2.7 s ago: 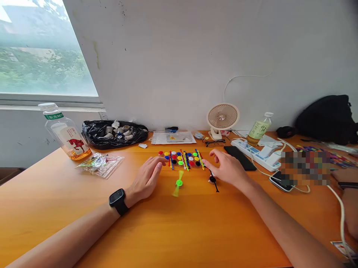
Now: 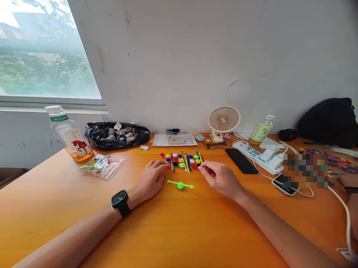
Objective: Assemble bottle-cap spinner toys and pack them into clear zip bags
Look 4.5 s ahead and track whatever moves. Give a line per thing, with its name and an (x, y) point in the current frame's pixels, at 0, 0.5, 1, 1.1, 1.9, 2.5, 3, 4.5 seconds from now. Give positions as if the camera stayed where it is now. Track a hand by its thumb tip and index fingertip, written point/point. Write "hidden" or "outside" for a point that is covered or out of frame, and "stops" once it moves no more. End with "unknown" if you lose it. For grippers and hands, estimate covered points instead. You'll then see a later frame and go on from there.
green spinner toy: (180, 185) (180, 185) (180, 185) (180, 185) (180, 185) (180, 185) (200, 183) (202, 182)
red arrow stick: (171, 162) (171, 162) (167, 166) (167, 166) (161, 161) (160, 160) (159, 158) (157, 156)
left hand: (164, 172)/(173, 167) (165, 173)/(173, 170) (166, 174)/(167, 175) (166, 173)/(166, 174) (160, 168)/(161, 168) (159, 164)/(162, 163) (156, 162)/(159, 161) (155, 158)/(156, 159)
right hand: (200, 168)/(202, 174) (198, 169)/(202, 176) (198, 170)/(203, 177) (198, 170)/(203, 178) (198, 172)/(201, 178) (196, 177)/(191, 174) (191, 184)/(199, 189) (193, 184)/(198, 189)

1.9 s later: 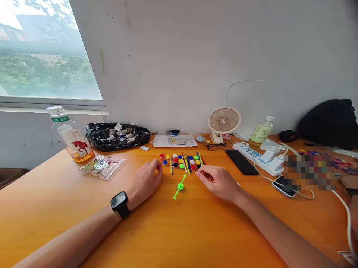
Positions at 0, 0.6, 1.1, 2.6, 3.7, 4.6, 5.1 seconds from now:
green spinner toy: (180, 187) (180, 187) (201, 184) (202, 183) (207, 184) hidden hidden
red spinner cap: (162, 156) (162, 156) (162, 156) (162, 157) (165, 177) (180, 190) (181, 190)
red arrow stick: (162, 162) (160, 161) (159, 159) (157, 157) (158, 173) (180, 183) (182, 188)
left hand: (160, 169)/(161, 169) (159, 165)/(162, 164) (156, 162)/(159, 162) (155, 158)/(157, 160) (155, 168)/(154, 173) (175, 183)/(179, 184) (177, 190)/(183, 192)
right hand: (198, 173)/(201, 179) (196, 178)/(191, 175) (191, 185)/(199, 190) (193, 185)/(198, 190) (197, 181)/(207, 188) (187, 186)/(185, 187) (189, 188)/(188, 190)

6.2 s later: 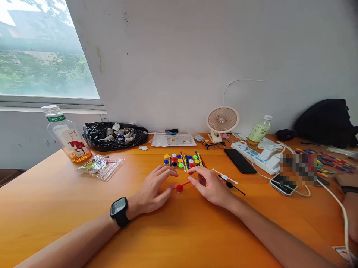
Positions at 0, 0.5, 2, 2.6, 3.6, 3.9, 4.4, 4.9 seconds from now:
yellow arrow stick: (169, 162) (169, 162) (169, 162) (160, 169) (160, 158) (162, 159) (161, 159) (160, 162)
left hand: (174, 186)/(180, 180) (164, 171)/(171, 165) (163, 173)/(172, 164) (162, 169)/(164, 170) (157, 162)/(161, 161) (157, 163)/(161, 163) (156, 164)/(161, 165) (155, 163)/(161, 162)
right hand: (189, 178)/(187, 175) (203, 163)/(202, 174) (194, 171)/(191, 172) (194, 173)/(191, 175) (193, 178)/(192, 186) stops

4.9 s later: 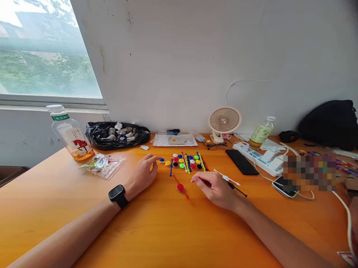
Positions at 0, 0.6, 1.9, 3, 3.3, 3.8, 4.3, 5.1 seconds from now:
red spinner cap: (180, 188) (180, 188) (204, 184) (218, 184) stops
red arrow stick: (180, 186) (180, 186) (203, 183) (218, 183) stops
yellow spinner cap: (167, 162) (165, 183) (184, 189) stops
yellow arrow stick: (162, 162) (161, 177) (177, 186) (177, 182) (182, 180) (189, 186) (185, 185) (182, 186)
left hand: (156, 163)/(163, 161) (155, 168)/(156, 176) (168, 184)/(176, 186) (170, 182)/(180, 181) (173, 181)/(179, 180) (180, 191)/(189, 189) (178, 191)/(185, 191) (180, 194)/(186, 184)
right hand: (194, 179)/(194, 186) (192, 181)/(193, 186) (202, 185)/(206, 191) (186, 190)/(183, 189) (189, 181)/(187, 185) (198, 185)/(197, 186) (189, 184)/(189, 186) (194, 176)/(192, 178)

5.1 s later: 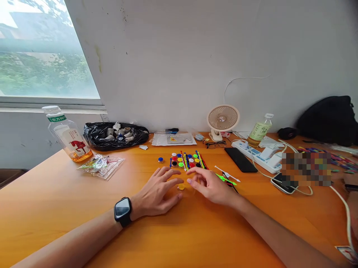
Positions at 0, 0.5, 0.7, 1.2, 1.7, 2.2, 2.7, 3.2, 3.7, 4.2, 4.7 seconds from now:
green spinner toy: (223, 178) (223, 178) (223, 178) (223, 178) (223, 178) (223, 178) (221, 178) (217, 160) (214, 157) stops
white spinner toy: (227, 175) (227, 175) (227, 175) (227, 175) (222, 169) (222, 172) hidden hidden hidden hidden (224, 156)
black spinner toy: (230, 185) (230, 185) (230, 185) (230, 185) (230, 185) (230, 185) hidden hidden hidden (222, 159) (222, 161)
red spinner cap: (217, 182) (217, 182) (217, 182) (217, 182) (217, 182) (217, 182) (215, 182) (214, 164) stops
red arrow stick: (217, 180) (217, 180) (217, 180) (217, 180) (217, 180) (217, 180) (215, 181) (214, 163) (214, 162) hidden hidden
blue spinner cap: (161, 159) hidden hidden hidden hidden hidden (157, 164) hidden hidden hidden (159, 169)
blue arrow stick: (171, 163) (171, 163) (171, 163) (164, 164) (166, 160) (165, 159) (163, 162) (159, 161) (160, 161) (159, 161) (165, 168)
left hand: (178, 193)/(184, 183) (162, 169)/(170, 160) (165, 172)/(172, 163) (163, 169)/(166, 172) (163, 169)/(167, 170) (162, 169)/(165, 170) (161, 168)/(162, 170) (158, 163)/(161, 167) (159, 164)/(162, 167) (158, 164)/(162, 165) (163, 169)/(168, 170)
right hand: (192, 175)/(190, 177) (205, 163)/(199, 176) (205, 162)/(200, 175) (199, 173)/(202, 179) (214, 155)/(216, 165) (214, 159)/(215, 163) (217, 189)/(209, 173) (216, 165)/(211, 159) (211, 157)/(209, 152) (214, 151)/(214, 143) (195, 173)/(189, 165)

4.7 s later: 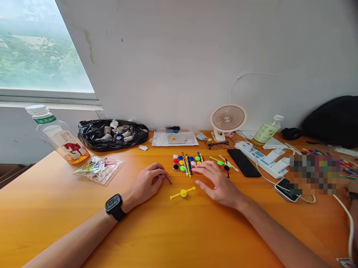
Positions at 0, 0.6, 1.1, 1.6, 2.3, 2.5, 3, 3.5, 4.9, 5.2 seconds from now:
yellow arrow stick: (183, 192) (182, 193) (199, 192) (235, 188) stops
blue spinner cap: (160, 176) (170, 184) (177, 190) (185, 191) (185, 188) (185, 188) (187, 187) (183, 187) stops
blue arrow stick: (167, 178) (176, 185) (183, 190) (187, 184) (185, 186) (185, 187) (187, 184) (185, 185) stops
left hand: (164, 175)/(169, 175) (170, 186)/(178, 183) (174, 192)/(183, 189) (178, 200)/(189, 196) (175, 189)/(182, 186) (175, 190)/(182, 190) (174, 190)/(188, 187) (176, 192)/(187, 186) (171, 183)/(180, 171) (171, 182)/(180, 170)
right hand: (199, 181)/(192, 171) (192, 214)/(186, 211) (222, 184)/(219, 188) (195, 191)/(188, 189) (190, 184)/(188, 180) (190, 184)/(189, 180) (193, 182)/(191, 180) (190, 183)/(188, 183) (201, 174)/(198, 187) (198, 177)/(197, 185)

